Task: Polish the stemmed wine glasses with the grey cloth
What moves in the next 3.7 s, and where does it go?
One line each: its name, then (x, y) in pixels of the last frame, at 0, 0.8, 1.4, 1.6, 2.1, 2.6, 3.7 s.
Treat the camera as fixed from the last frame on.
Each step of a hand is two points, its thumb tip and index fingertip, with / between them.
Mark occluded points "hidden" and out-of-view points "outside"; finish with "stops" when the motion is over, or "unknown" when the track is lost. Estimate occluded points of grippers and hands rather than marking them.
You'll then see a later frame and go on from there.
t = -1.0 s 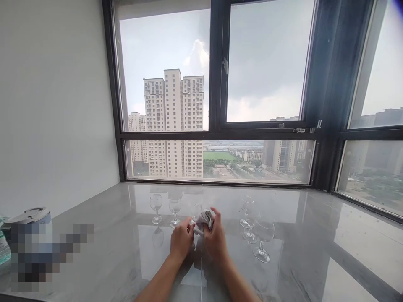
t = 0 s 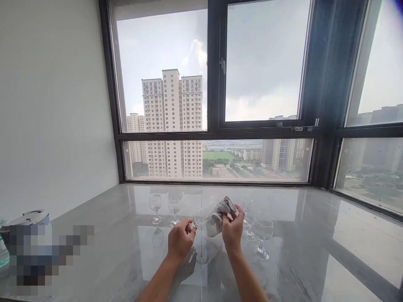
grey cloth: (222, 214) (213, 213) (215, 215) (214, 217) (212, 217) (212, 219) (214, 230)
clear stemmed wine glass: (203, 221) (201, 221) (202, 221) (202, 222) (202, 223) (201, 224) (210, 233)
left hand: (193, 226)/(193, 224) (194, 229)/(195, 228) (194, 229)/(196, 230) (195, 231)/(197, 232) (192, 232)/(195, 235) (192, 232)/(195, 235) (209, 240)/(205, 253)
right hand: (224, 211)/(234, 205) (218, 218)/(217, 205) (220, 216)/(228, 203) (218, 220)/(222, 204) (215, 221)/(216, 206) (215, 223)/(216, 206) (227, 209)/(219, 210)

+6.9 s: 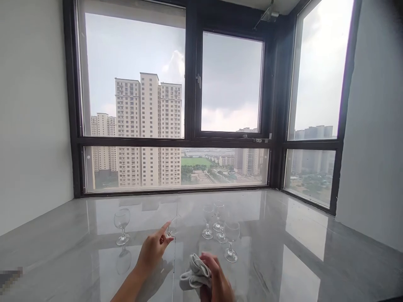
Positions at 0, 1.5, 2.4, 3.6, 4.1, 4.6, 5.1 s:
grey cloth: hidden (179, 232) (170, 239) (185, 227) (183, 231) (180, 237) (227, 246)
clear stemmed wine glass: (173, 226) (170, 238) (147, 228) (172, 235) (173, 236) (175, 238) (176, 249)
left hand: (171, 236)/(171, 224) (170, 231)/(169, 238) (161, 225)/(162, 230) (164, 240)/(170, 230) (165, 243)/(172, 237) (166, 243)/(175, 237) (185, 251)/(183, 257)

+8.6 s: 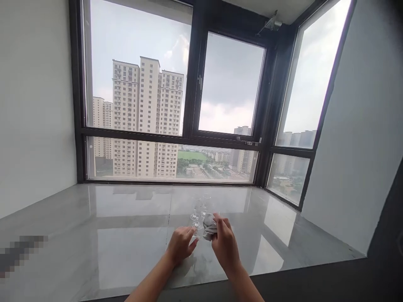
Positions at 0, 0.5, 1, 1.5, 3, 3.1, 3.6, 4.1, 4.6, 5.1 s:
grey cloth: (210, 226) (198, 228) (198, 240) (232, 239) (234, 241) stops
clear stemmed wine glass: (200, 226) (195, 232) (191, 239) (186, 232) (192, 228) (182, 225) (127, 211) stops
clear stemmed wine glass: hidden hidden hidden hidden hidden hidden hidden (197, 222) (160, 223) (122, 220)
left hand: (195, 238)/(197, 232) (189, 246)/(191, 249) (191, 251)/(191, 243) (186, 243)/(189, 242) (195, 237)/(194, 239) (183, 234)/(182, 238) (130, 220)/(124, 223) (200, 237)/(200, 226) (162, 252)/(165, 241) (125, 243)/(128, 233)
right hand: (221, 234)/(211, 215) (208, 230)/(198, 215) (202, 243)/(204, 227) (236, 242)/(237, 231) (240, 244)/(240, 235) stops

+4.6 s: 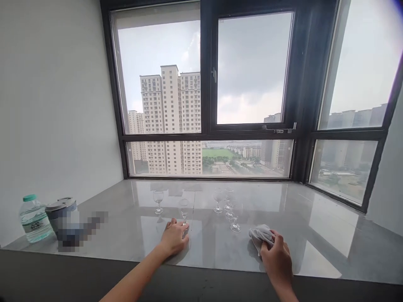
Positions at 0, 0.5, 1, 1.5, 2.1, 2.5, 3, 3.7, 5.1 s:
clear stemmed wine glass: (184, 211) (154, 206) stops
clear stemmed wine glass: (219, 200) (219, 200) (219, 200) (219, 200) (219, 200) (219, 200) (219, 200) (218, 202) (175, 199)
clear stemmed wine glass: (236, 216) (236, 216) (236, 216) (236, 216) (231, 216) (219, 217) (148, 217) stops
left hand: (187, 235)/(190, 227) (158, 225)/(160, 217) (160, 221)/(161, 214) (158, 224)/(159, 215) (234, 239)/(237, 226) (225, 247)/(226, 237) (155, 234)/(157, 227) (220, 221)/(220, 209) (236, 223)/(236, 216)

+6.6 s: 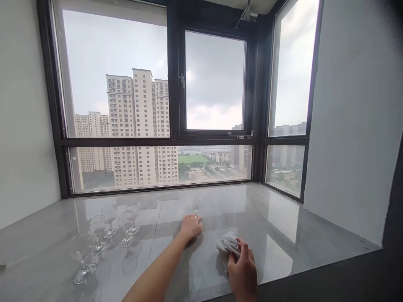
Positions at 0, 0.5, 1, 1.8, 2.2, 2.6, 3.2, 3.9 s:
grey cloth: (229, 246) (228, 245) (227, 248) (190, 243) (181, 219) (193, 224) (168, 237) (184, 226)
clear stemmed wine glass: (196, 208) (133, 246) (138, 232) (180, 231) (178, 229) (181, 226) stops
left hand: (202, 223)/(202, 218) (137, 268)/(141, 256) (137, 249)/(133, 254) (169, 242)/(171, 239) (173, 242)/(178, 242) (169, 235)/(174, 232) unknown
right hand: (235, 250)/(235, 239) (231, 249)/(236, 238) (231, 248)/(235, 238) (199, 246)/(197, 229) (186, 220)/(187, 206) (191, 223)/(200, 216) (172, 243)/(178, 226) (190, 226)/(194, 212)

